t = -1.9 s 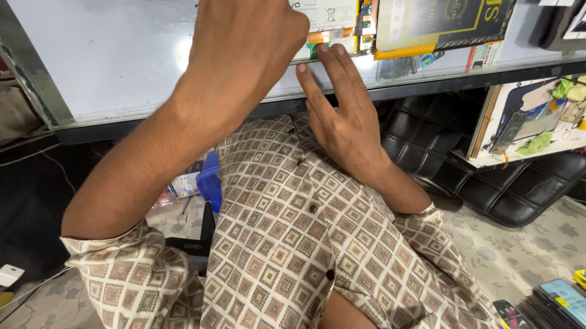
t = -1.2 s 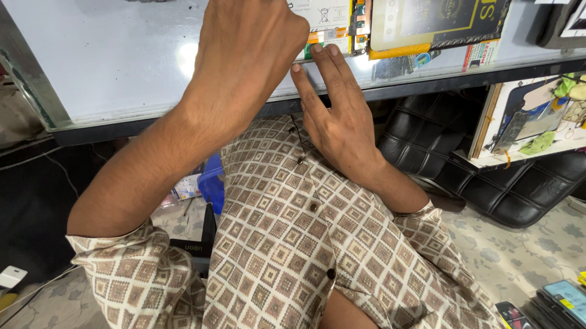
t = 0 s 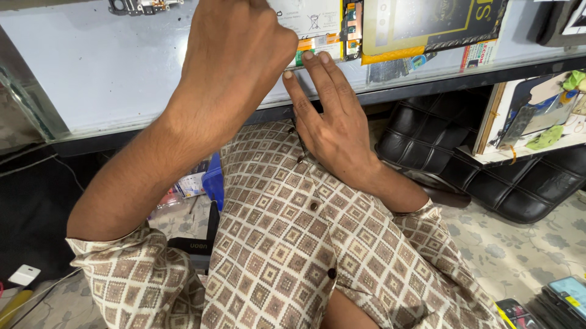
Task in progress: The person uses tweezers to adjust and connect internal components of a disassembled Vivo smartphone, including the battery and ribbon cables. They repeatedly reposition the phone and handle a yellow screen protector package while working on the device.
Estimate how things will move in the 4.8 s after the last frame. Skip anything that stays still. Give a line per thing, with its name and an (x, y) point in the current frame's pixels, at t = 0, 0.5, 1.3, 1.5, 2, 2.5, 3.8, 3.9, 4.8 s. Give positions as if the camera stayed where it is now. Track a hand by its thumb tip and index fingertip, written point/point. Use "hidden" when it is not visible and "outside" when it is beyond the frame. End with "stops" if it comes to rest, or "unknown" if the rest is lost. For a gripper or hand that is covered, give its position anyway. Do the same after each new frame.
left hand: (254, 47)/(247, 53) (254, 56)/(251, 55) (242, 39)/(240, 63) (248, 46)/(243, 66) (257, 52)/(247, 62) (250, 52)/(245, 55) (252, 51)/(248, 60) (255, 52)/(247, 62) (260, 49)/(251, 66)

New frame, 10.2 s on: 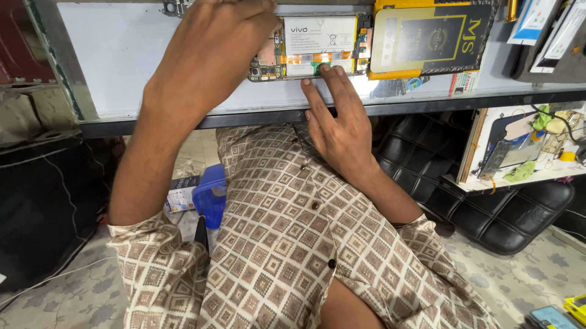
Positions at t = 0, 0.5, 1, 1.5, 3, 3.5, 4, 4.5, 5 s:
left hand: (250, 34)/(267, 26) (264, 64)/(265, 50) (269, 54)/(258, 59) (266, 49)/(260, 55) (267, 53)/(259, 67) (271, 66)/(267, 62) (277, 60)/(266, 65) (277, 60)/(270, 56) (274, 53)/(270, 60)
right hand: (311, 112)/(306, 81) (311, 113)/(304, 82) (309, 112)/(305, 82) (312, 112)/(305, 80) (311, 114)/(306, 83) (305, 114)/(306, 82) (304, 115)/(305, 82) (285, 137)/(303, 81) (284, 140)/(304, 80)

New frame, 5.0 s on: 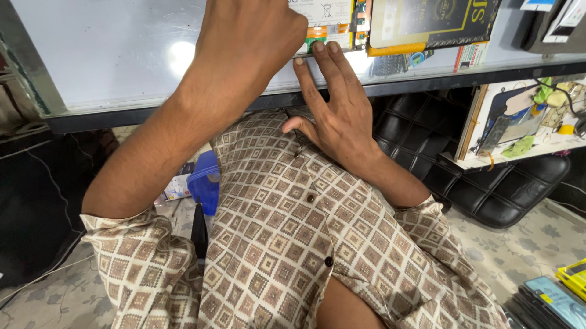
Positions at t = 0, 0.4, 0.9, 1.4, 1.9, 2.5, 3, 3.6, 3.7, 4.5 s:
opened Vivo smartphone: (304, 21) (306, 18) (307, 18) (306, 19) (300, 23) (300, 40) (301, 43) (314, 42) (315, 39) (315, 35)
silver metal tweezers: hidden hidden hidden hidden hidden outside outside (386, 136) (373, 131) (367, 127)
left hand: (263, 32)/(259, 40) (272, 31)/(267, 41) (262, 32)/(263, 40) (263, 32)/(261, 43) (279, 68)/(265, 16) (277, 87)/(268, 29) (281, 86)/(265, 44) (291, 83)/(278, 30) (288, 81)/(281, 32) (298, 74)/(271, 41)
right hand: (278, 128)/(297, 62) (277, 131)/(296, 60) (276, 134)/(298, 60) (277, 136)/(298, 61) (323, 97)/(336, 44) outside outside (349, 116)/(358, 107) (345, 112)/(344, 98) (335, 95)/(337, 84)

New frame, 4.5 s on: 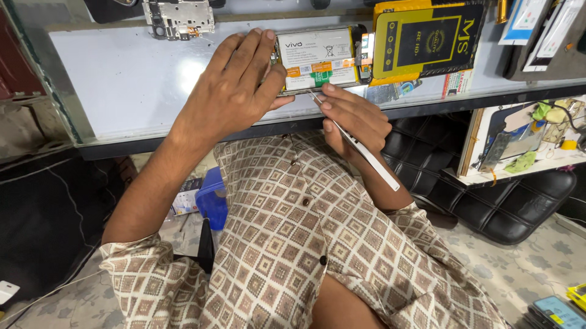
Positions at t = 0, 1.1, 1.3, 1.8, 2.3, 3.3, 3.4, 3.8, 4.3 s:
left hand: (291, 95)/(266, 67) (291, 97)/(264, 70) (293, 95)/(264, 69) (290, 96)/(262, 78) (289, 94)/(262, 82) (276, 69)/(263, 78) stops

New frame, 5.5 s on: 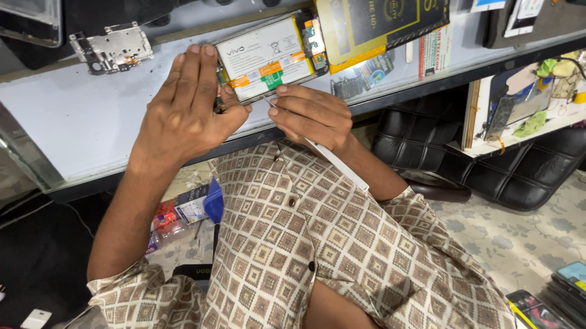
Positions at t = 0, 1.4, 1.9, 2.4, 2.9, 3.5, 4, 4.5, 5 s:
left hand: (227, 81)/(215, 97) (247, 112)/(214, 70) (249, 112)/(216, 81) (247, 110)/(215, 98) (248, 110)/(214, 102) (248, 111)/(213, 102) (248, 110)/(213, 103) (249, 111)/(214, 101) (249, 109)/(221, 98)

